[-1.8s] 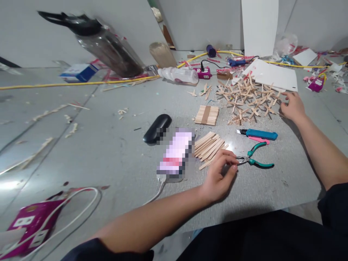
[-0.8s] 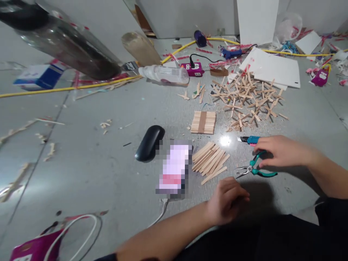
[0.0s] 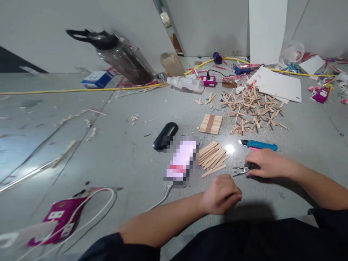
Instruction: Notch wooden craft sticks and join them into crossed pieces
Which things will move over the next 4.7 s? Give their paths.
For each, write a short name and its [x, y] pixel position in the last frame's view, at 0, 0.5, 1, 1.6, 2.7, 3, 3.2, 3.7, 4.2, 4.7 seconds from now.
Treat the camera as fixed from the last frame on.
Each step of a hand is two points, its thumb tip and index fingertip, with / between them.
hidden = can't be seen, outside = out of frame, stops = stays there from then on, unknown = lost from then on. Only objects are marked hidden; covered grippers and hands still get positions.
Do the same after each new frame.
teal-handled pliers: [246, 170] [250, 169] [250, 169] [250, 169] [251, 164] [267, 162] [273, 160] [276, 164] stops
blue utility knife: [260, 145] [260, 145] [260, 145] [260, 145] [260, 145] [260, 145] [260, 145] [256, 141] [257, 136] [286, 119]
pink folding knife: [253, 149] [253, 149] [253, 149] [253, 149] [253, 149] [253, 149] [253, 149] [254, 145] [254, 141] [278, 114]
single wooden craft stick: hidden hidden hidden hidden hidden hidden hidden hidden [225, 144] [249, 160]
left hand: [241, 198]/[242, 198] [244, 190]/[243, 190] [243, 187]/[242, 188] [243, 180]/[241, 179] [217, 157]/[217, 156] [215, 155]/[215, 154] [216, 154]/[216, 154] [215, 151]/[217, 149] [219, 150]/[222, 149] [240, 162]/[243, 162]
right hand: [247, 173]/[249, 167] [250, 120]/[247, 120] [251, 110]/[250, 110] [256, 141]/[252, 138] [250, 167]/[251, 160] [266, 163]/[266, 159] [274, 162]/[274, 159] [257, 143]/[257, 137] [259, 139]/[258, 135] [278, 118]/[276, 114]

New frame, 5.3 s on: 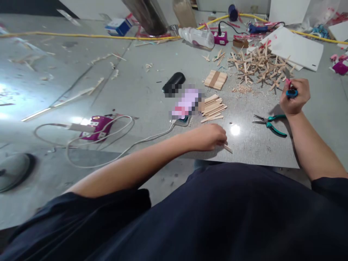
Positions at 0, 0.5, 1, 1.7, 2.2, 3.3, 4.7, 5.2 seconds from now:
blue utility knife: [291, 92] [297, 87] [295, 86] [261, 104] [257, 99] [217, 96] [211, 90] [220, 92]
pink folding knife: [288, 82] [294, 77] [291, 78] [258, 108] stops
single wooden craft stick: [227, 149] [248, 108] [226, 98] [235, 129] [237, 132] [230, 131] [235, 129] [234, 126]
left hand: [219, 140]/[221, 146] [238, 107]/[241, 109] [215, 99]/[219, 101] [231, 130]/[231, 132] [233, 127]/[231, 128] [233, 164]/[237, 136] [232, 157]/[238, 132] [230, 159]/[237, 128]
right hand: [286, 83]/[284, 83] [291, 81]/[288, 79] [289, 83]/[288, 81] [265, 111]/[263, 110] [259, 110]/[260, 108] [235, 131]/[236, 119] [235, 129]/[233, 113] [236, 126]/[237, 111]

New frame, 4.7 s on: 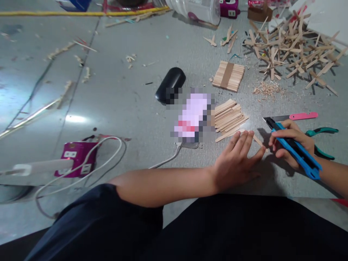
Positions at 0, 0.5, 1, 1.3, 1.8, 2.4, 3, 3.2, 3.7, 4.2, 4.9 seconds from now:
blue utility knife: [294, 149] [297, 149] [294, 147] [295, 144] [296, 143] [297, 143] [299, 149] [299, 149] [296, 159] [295, 163] [292, 160]
right hand: [273, 155]/[272, 134] [273, 149]/[272, 128] [271, 146]/[271, 127] [273, 142]/[273, 125] [273, 139]/[273, 125] [272, 140]/[272, 124] [271, 145]/[271, 139] [271, 145]/[270, 138] [269, 149]/[265, 142] [267, 152]/[264, 147] [268, 149]/[264, 146]

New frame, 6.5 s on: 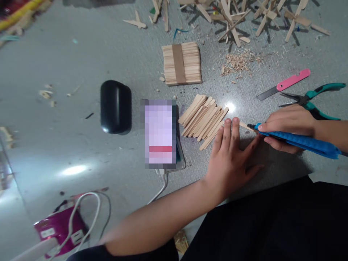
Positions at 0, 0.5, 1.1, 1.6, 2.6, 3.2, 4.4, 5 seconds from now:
blue utility knife: [296, 140] [295, 140] [293, 143] [293, 144] [293, 144] [296, 147] [297, 142] [296, 142]

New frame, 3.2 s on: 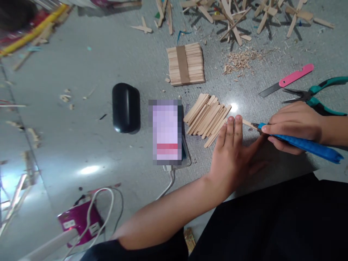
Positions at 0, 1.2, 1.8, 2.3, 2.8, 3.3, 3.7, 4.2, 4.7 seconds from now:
blue utility knife: [300, 143] [300, 137] [299, 138] [299, 138] [300, 142] [302, 144] [299, 142] [291, 153] [289, 151]
left hand: [261, 162]/[266, 128] [263, 162]/[266, 128] [261, 162]/[265, 128] [262, 162]/[265, 128] [262, 163]/[264, 129] [261, 162]/[264, 129] [263, 163]/[265, 128] [262, 162]/[258, 131] [261, 162]/[256, 132]
right hand: [269, 136]/[262, 138] [269, 134]/[263, 133] [268, 135]/[261, 134] [269, 136]/[260, 135] [270, 138]/[261, 135] [271, 138]/[262, 137] [270, 138]/[259, 134] [264, 142]/[266, 144] [263, 142]/[269, 143]

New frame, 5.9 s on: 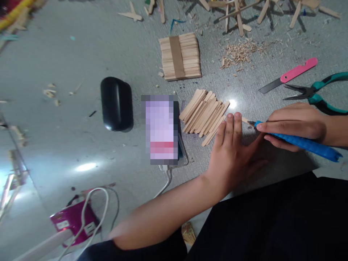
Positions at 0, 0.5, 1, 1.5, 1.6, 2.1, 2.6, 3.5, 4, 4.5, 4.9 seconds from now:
blue utility knife: [297, 141] [291, 150] [291, 150] [293, 153] [293, 153] [297, 153] [311, 148] [313, 114] [312, 126] [311, 129] [306, 123]
left hand: [261, 160]/[263, 127] [262, 158]/[261, 129] [260, 158]/[261, 129] [259, 158]/[260, 130] [259, 159]/[260, 130] [260, 160]/[261, 129] [259, 159]/[266, 127] [261, 153]/[264, 129] [259, 150]/[252, 133] [251, 141]/[248, 140] [261, 150]/[255, 137]
right hand: [268, 135]/[254, 130] [266, 141]/[265, 143] [268, 140]/[256, 137] [269, 142]/[257, 138] [269, 143]/[257, 140] [271, 141]/[259, 139] [278, 144]/[267, 145] [282, 123]/[268, 107] [276, 132]/[267, 123] [274, 137]/[262, 128] [269, 131]/[257, 118]

